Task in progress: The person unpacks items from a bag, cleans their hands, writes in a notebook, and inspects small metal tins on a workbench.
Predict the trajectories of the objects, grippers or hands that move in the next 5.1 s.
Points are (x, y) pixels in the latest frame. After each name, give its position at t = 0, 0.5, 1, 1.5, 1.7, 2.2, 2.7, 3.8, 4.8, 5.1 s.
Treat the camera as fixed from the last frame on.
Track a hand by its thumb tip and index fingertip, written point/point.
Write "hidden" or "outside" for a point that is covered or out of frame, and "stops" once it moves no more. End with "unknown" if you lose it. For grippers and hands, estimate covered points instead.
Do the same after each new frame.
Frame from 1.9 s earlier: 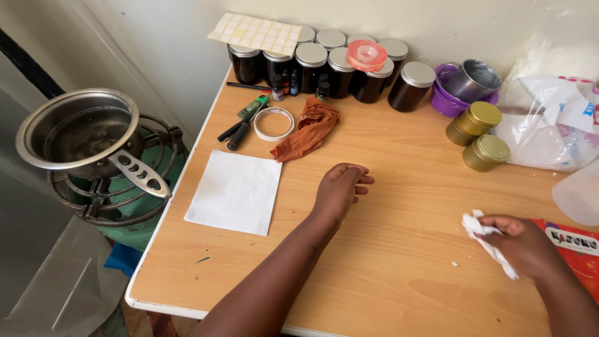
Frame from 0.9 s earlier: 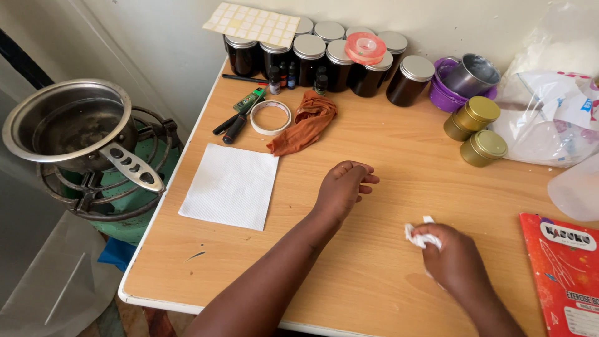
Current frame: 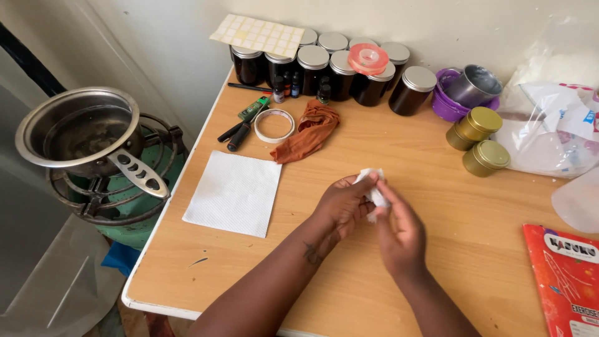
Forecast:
small crumpled white tissue: (374, 190) (391, 198) (464, 189) (389, 218) (346, 235) (407, 230) (488, 195) (552, 202) stops
orange cloth: (309, 132) (309, 132) (309, 132) (309, 132) (309, 132) (309, 132) (309, 132) (309, 132) (320, 128) (336, 140)
left hand: (379, 179)/(379, 184) (373, 188)/(373, 157) (276, 148)/(284, 138) (260, 141)/(262, 128) (266, 142)/(268, 129) (312, 147)/(325, 145) (329, 151)/(340, 151) (341, 157)/(355, 162) (324, 166)/(307, 139) (357, 172)/(360, 168)
right hand: (379, 213)/(382, 186) (396, 198)/(401, 180) (458, 204)/(461, 192) (282, 252)/(275, 218) (341, 286)/(346, 238) (392, 268)/(405, 233) (453, 206)/(486, 192) (481, 192)/(507, 180) (411, 185)/(403, 194) (394, 193)/(392, 191)

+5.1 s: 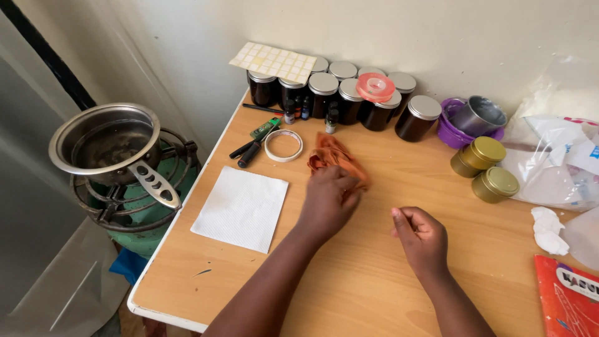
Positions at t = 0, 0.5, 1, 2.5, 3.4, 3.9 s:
orange cloth: (337, 161) (408, 215) (459, 154) (373, 215) (343, 258) (444, 214)
left hand: (357, 193)/(360, 189) (378, 130)/(374, 129) (330, 23)/(359, 33) (349, 180)/(350, 178) (281, 171)/(280, 172) (285, 173)/(284, 175)
right hand: (393, 215)/(392, 213) (443, 197)/(442, 189) (525, 155)/(505, 159) (423, 204)/(419, 210) (314, 277)/(296, 253) (423, 215)/(420, 186)

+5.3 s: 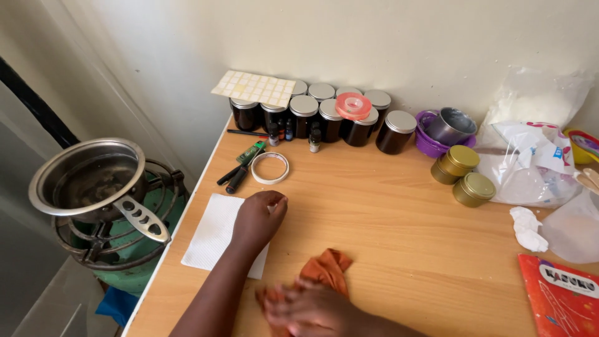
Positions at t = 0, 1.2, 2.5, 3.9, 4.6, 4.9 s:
orange cloth: (314, 281) (342, 250) (339, 221) (224, 153) stops
white paper napkin: hidden hidden hidden hidden outside (462, 222)
left hand: (285, 199)/(284, 201) (322, 194)/(357, 226) (331, 209)/(333, 209) (337, 193)/(325, 175) (348, 218)/(344, 235) (365, 222)/(361, 223)
right hand: (295, 322)/(271, 309) (391, 256)/(351, 262) (354, 227)/(355, 226) (410, 213)/(404, 211) (558, 261)/(562, 253) (482, 237)/(483, 226)

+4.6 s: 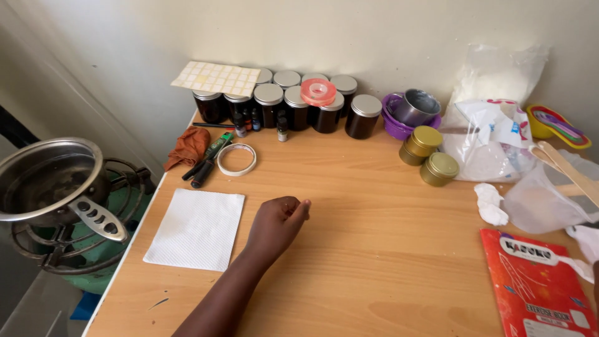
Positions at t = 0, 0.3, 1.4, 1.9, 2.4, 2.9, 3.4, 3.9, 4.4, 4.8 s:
white paper napkin: (578, 268) (421, 197) (318, 226) (330, 214) (310, 227) (332, 205) (328, 210) (332, 237) (347, 232) (348, 238)
left hand: (307, 202)/(305, 219) (323, 205)/(322, 206) (300, 194)/(302, 197) (305, 205)/(309, 193) (288, 208)/(294, 203) (299, 202)/(299, 205) (264, 183)/(269, 179) (287, 220)/(309, 211) (316, 245)/(322, 223) (328, 269)/(320, 219)
right hand: (513, 228)/(517, 220) (439, 211)/(440, 200) (331, 230)/(330, 208) (349, 219)/(341, 210) (336, 250)/(324, 200) (362, 205)/(360, 202) (330, 219)/(327, 197) (320, 257)/(304, 241) (319, 261)/(309, 251) (319, 226)/(305, 211)

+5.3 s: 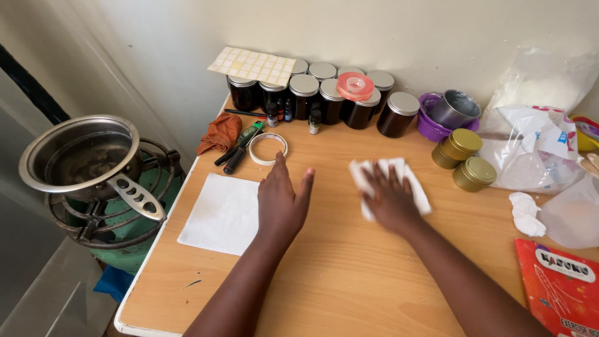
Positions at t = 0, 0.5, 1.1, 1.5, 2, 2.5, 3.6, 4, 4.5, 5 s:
white paper napkin: (390, 188) (320, 276) (431, 186) (394, 162) (336, 187) (374, 298) (353, 267) (439, 230) (375, 160) (339, 281)
left hand: (315, 169)/(280, 155) (303, 167)/(285, 155) (329, 182)/(312, 170) (324, 181)/(311, 170) (286, 186)/(262, 165) (309, 186)/(300, 168) (316, 191)/(306, 176) (323, 198)/(312, 179) (325, 197)/(314, 179) (322, 177)/(324, 180)
right hand: (361, 195)/(361, 170) (297, 306)/(284, 267) (406, 185)/(405, 165) (369, 157)/(374, 142) (313, 202)/(302, 180) (348, 322)/(333, 315) (339, 305)/(315, 278) (417, 239)/(403, 211) (354, 161)/(346, 149) (348, 304)/(315, 309)

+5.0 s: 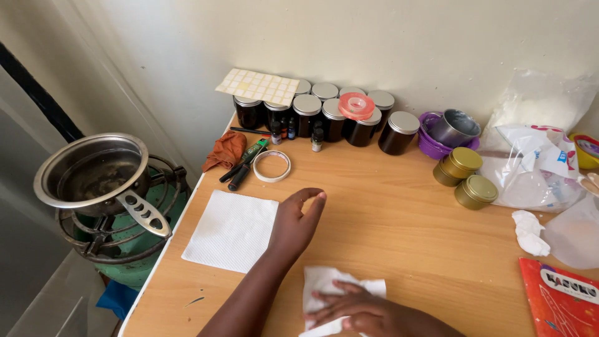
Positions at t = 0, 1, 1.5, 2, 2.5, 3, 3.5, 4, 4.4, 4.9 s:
white paper napkin: (339, 298) (367, 246) (365, 279) (365, 253) (369, 271) (364, 251) (364, 253) (365, 244) (397, 222) (516, 225)
left hand: (322, 194)/(325, 196) (336, 228)/(344, 228) (361, 276)/(359, 273) (363, 248)/(365, 227) (355, 285)/(364, 271) (362, 239)/(368, 235) (348, 240)/(357, 246) (370, 256)/(367, 239) (360, 236)/(362, 238) (349, 216)/(350, 243)
right hand: (348, 320)/(315, 325) (393, 240)/(390, 234) (379, 244)/(371, 232) (382, 240)/(378, 230) (391, 234)/(379, 228) (372, 242)/(369, 213) (375, 235)/(367, 225) (380, 232)/(384, 226) (413, 216)/(416, 211) (517, 237)/(527, 228)

